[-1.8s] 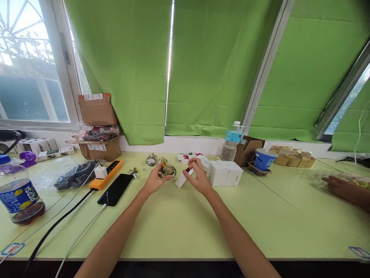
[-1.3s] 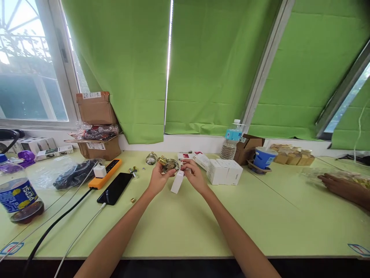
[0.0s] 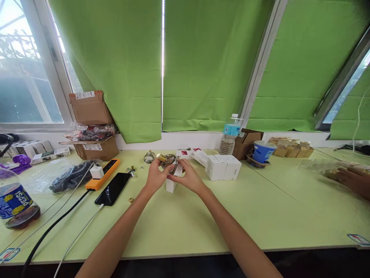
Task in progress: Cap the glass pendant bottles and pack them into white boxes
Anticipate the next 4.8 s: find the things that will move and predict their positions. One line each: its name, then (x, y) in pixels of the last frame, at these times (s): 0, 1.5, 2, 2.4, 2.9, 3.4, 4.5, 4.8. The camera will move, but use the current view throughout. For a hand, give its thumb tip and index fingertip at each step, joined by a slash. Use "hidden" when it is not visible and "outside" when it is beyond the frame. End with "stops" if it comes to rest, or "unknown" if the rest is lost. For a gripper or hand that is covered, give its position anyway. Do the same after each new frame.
left hand: (173, 166)/(168, 160) (173, 167)/(167, 168) (173, 173)/(170, 170) (172, 172)/(168, 171) (171, 164)/(171, 164) (168, 160)/(166, 160) (163, 164)/(165, 165) (164, 165)/(165, 165)
right hand: (170, 178)/(173, 161) (169, 179)/(176, 159) (169, 182)/(173, 172) (168, 182)/(173, 173) (169, 181)/(173, 172) (169, 181)/(172, 171) (170, 177)/(179, 166) (170, 175)/(176, 166)

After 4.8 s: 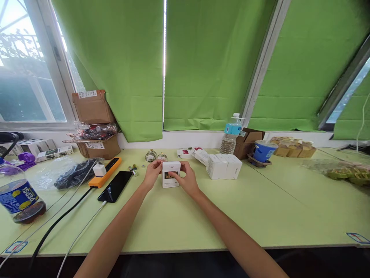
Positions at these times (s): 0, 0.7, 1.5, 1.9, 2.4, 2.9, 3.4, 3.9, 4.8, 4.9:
white box with dark picture: (171, 175) (171, 176) (172, 174) (174, 173) (173, 174) (170, 173) (179, 181) (180, 179) (180, 171) (182, 171)
left hand: (165, 163)/(166, 163) (168, 165)/(170, 166) (178, 176)/(171, 162) (179, 178)/(174, 164) (178, 178)/(176, 166) (175, 177)/(169, 169) (183, 183)/(181, 172) (186, 183)/(178, 167) (183, 188)/(179, 170) (182, 188)/(180, 171)
right hand: (171, 173)/(177, 164) (172, 171)/(175, 168) (176, 170)/(175, 166) (177, 167)/(177, 168) (177, 169)/(173, 169) (167, 175)/(167, 165) (180, 171)/(173, 166) (181, 169)/(173, 164) (180, 169)/(180, 157) (182, 168)/(182, 159)

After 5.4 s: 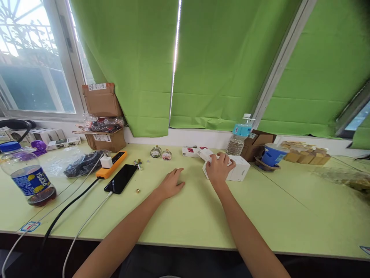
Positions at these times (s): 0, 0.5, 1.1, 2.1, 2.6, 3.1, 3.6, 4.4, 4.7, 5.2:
pink round glass bottle: (166, 155) (166, 155) (166, 155) (166, 155) (166, 155) (166, 155) (166, 155) (166, 155) (166, 155) (174, 163)
small gold collar ring: (138, 191) (138, 191) (138, 191) (138, 191) (138, 191) (138, 191) (139, 189) (140, 186) (144, 184) (151, 178)
left hand: (184, 184)/(185, 171) (184, 184)/(185, 171) (184, 184)/(185, 172) (184, 184)/(185, 173) (177, 179)/(179, 169) (174, 172)/(175, 168) (140, 187)/(137, 180) (138, 188)/(139, 189) (143, 186)/(143, 188) (155, 177)/(154, 180)
right hand: (211, 162)/(212, 157) (213, 164)/(211, 155) (213, 165)/(211, 155) (213, 163)/(214, 155) (210, 161)/(211, 155) (210, 162)/(212, 155) (197, 165)/(194, 157) (174, 170)/(177, 158) (168, 158)/(173, 151) (172, 166)/(176, 165)

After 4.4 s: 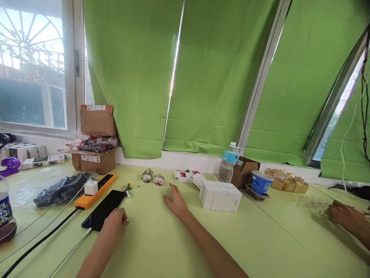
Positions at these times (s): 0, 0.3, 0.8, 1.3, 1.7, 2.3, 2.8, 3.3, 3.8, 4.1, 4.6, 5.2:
pink round glass bottle: (158, 180) (159, 180) (166, 190) (170, 197) (171, 195) (168, 204) (168, 204) (165, 205) (163, 205) (163, 205) (160, 206) (160, 206)
small gold collar ring: (127, 220) (131, 217) (140, 210) (152, 193) (157, 196) (156, 193) (159, 190) (161, 191) (162, 193) hidden hidden hidden
left hand: (123, 222)/(125, 224) (130, 219)/(130, 222) (145, 209)/(144, 211) (158, 194)/(155, 195) (160, 197)/(158, 199) (160, 195)/(157, 194) (162, 191)/(161, 191) (163, 192)/(164, 189) (163, 194)/(166, 191) (164, 195)/(167, 192) (161, 193)/(162, 192) (159, 197)/(163, 195)
right hand: (166, 197)/(169, 184) (159, 183)/(165, 175) (163, 193)/(168, 191) (164, 201)/(169, 194) (162, 196)/(166, 191) (166, 213)/(168, 206) (170, 212)/(166, 204) (165, 211)/(163, 205) (162, 211)/(162, 206) (160, 209)/(160, 206) (158, 208)/(158, 204) (157, 209)/(157, 203)

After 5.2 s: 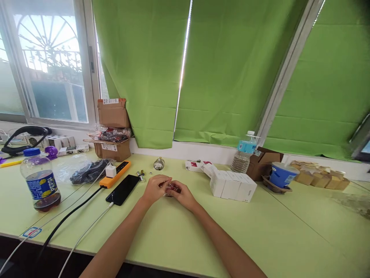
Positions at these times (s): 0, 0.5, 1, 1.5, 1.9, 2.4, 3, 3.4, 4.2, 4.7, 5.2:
gold bottle cap: hidden hidden hidden hidden hidden (157, 160) (172, 169) (172, 175) (172, 178) stops
left hand: (169, 182)/(173, 181) (171, 184)/(172, 182) (171, 185)/(173, 179) (147, 173)/(145, 170) (146, 173)/(148, 172) (157, 161)/(156, 160) (172, 167)/(169, 165) (174, 172)/(172, 169) (172, 170)/(174, 173) (174, 174)/(176, 179) (173, 174)/(172, 179)

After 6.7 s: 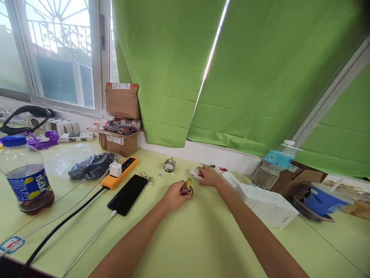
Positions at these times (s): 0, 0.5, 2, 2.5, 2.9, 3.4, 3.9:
pink round glass bottle: (186, 191) (185, 186) (194, 191) (185, 188) (188, 188) (186, 186) (185, 176)
gold bottle cap: (188, 183) (178, 176) (194, 186) (186, 180) (189, 182) (188, 180) (180, 167)
white box with red picture: (207, 180) (205, 193) (206, 200) (203, 199) (203, 200) (204, 202) (201, 201)
left hand: (192, 199)/(186, 192) (195, 189)/(188, 183) (202, 205)/(201, 190) (196, 200)/(194, 187) (197, 201)/(195, 189) (195, 199)/(195, 188) (198, 190)/(192, 173)

